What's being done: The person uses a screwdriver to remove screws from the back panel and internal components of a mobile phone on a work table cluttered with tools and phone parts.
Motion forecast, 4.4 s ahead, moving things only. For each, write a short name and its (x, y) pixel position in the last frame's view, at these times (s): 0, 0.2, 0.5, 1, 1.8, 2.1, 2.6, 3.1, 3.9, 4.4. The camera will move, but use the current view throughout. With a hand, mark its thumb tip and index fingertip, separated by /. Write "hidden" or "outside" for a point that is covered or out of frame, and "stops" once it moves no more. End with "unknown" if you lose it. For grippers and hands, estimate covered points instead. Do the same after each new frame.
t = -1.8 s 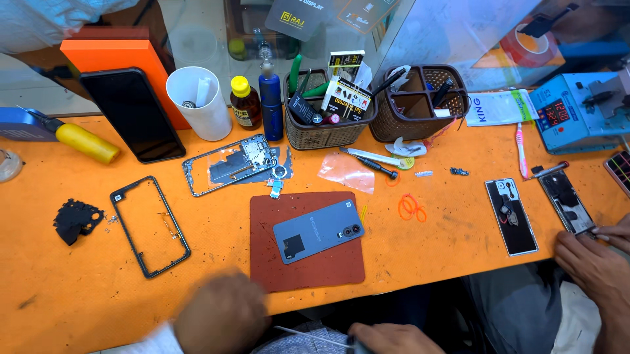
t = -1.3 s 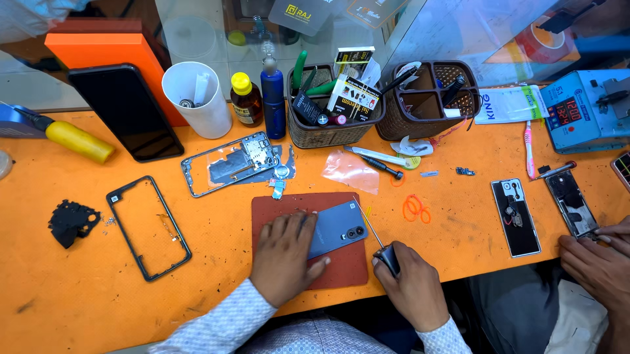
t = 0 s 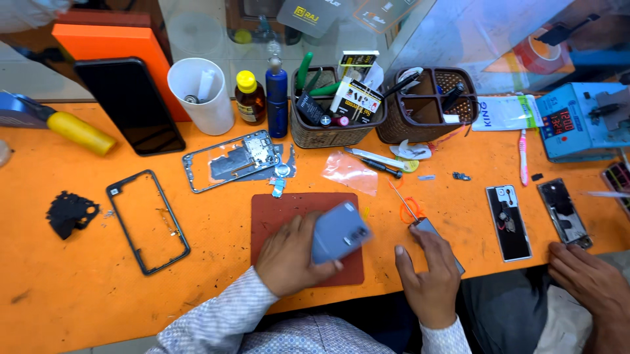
teal phone back cover with grey inner side: (328, 239) (305, 241) (315, 232) (307, 245) (125, 244) (135, 248) stops
light blue phone midframe: (229, 161) (229, 161) (229, 161) (229, 161) (229, 161) (229, 161) (220, 161) (289, 251) (302, 254) (312, 252)
grey electric screwdriver: (436, 244) (430, 245) (430, 245) (430, 245) (430, 245) (430, 245) (430, 245) (430, 245) (436, 242) (379, 291)
left hand: (331, 266)/(316, 216) (282, 232)/(341, 236) (294, 233)/(344, 228) (308, 248)/(323, 260) (120, 264)/(97, 254) (200, 220)/(173, 191) (223, 187)/(195, 145) (261, 239)/(304, 263) (304, 293)/(285, 240) (297, 259)/(289, 238)
right hand: (401, 249)/(415, 230) (385, 264)/(398, 234) (302, 303)/(302, 259) (305, 298)/(324, 239) (347, 267)/(341, 257) (355, 268)/(350, 257) (354, 284)/(350, 273) (345, 278)/(344, 267) (421, 241)/(441, 229) (368, 283)/(367, 272)

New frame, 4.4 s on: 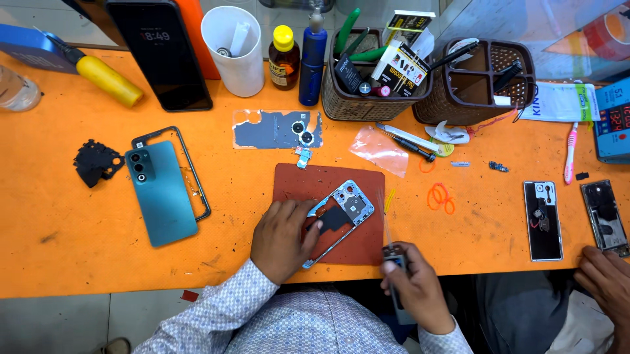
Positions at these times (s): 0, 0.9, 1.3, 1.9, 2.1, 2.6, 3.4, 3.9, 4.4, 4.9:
grey electric screwdriver: (396, 270) (392, 266) (393, 263) (392, 262) (393, 252) (396, 251) (400, 250) (404, 248) (408, 246) (411, 238)
left hand: (318, 227)/(312, 204) (316, 226)/(309, 205) (304, 224)/(298, 216) (308, 223)/(303, 203) (338, 240)/(316, 190) (341, 237)/(323, 193) stops
right hand: (387, 261)/(386, 249) (378, 261)/(388, 249) (380, 258)/(388, 247) (377, 261)/(388, 250) (377, 250)/(393, 241) (381, 251)/(399, 244) (384, 252)/(403, 242) (391, 252)/(410, 237) (398, 251)/(416, 238) (397, 243)/(415, 230)

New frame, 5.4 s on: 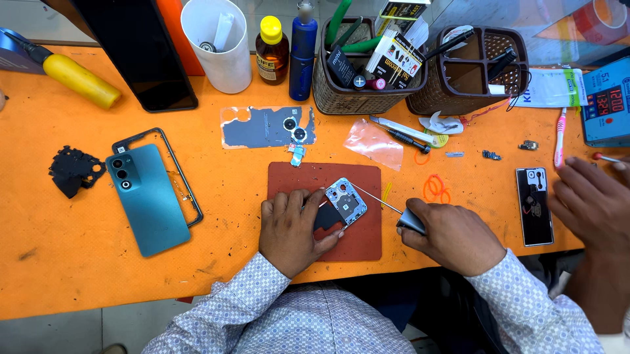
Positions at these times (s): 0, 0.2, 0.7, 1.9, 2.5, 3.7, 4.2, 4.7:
grey electric screwdriver: (414, 224) (416, 223) (417, 224) (396, 240) (386, 245) stops
right hand: (403, 234)/(418, 218) (406, 231)/(420, 216) (406, 235)/(421, 217) (379, 244)/(395, 227) (370, 245)/(388, 239) (369, 246)/(387, 237) (365, 247)/(382, 232) (367, 248)/(386, 237)

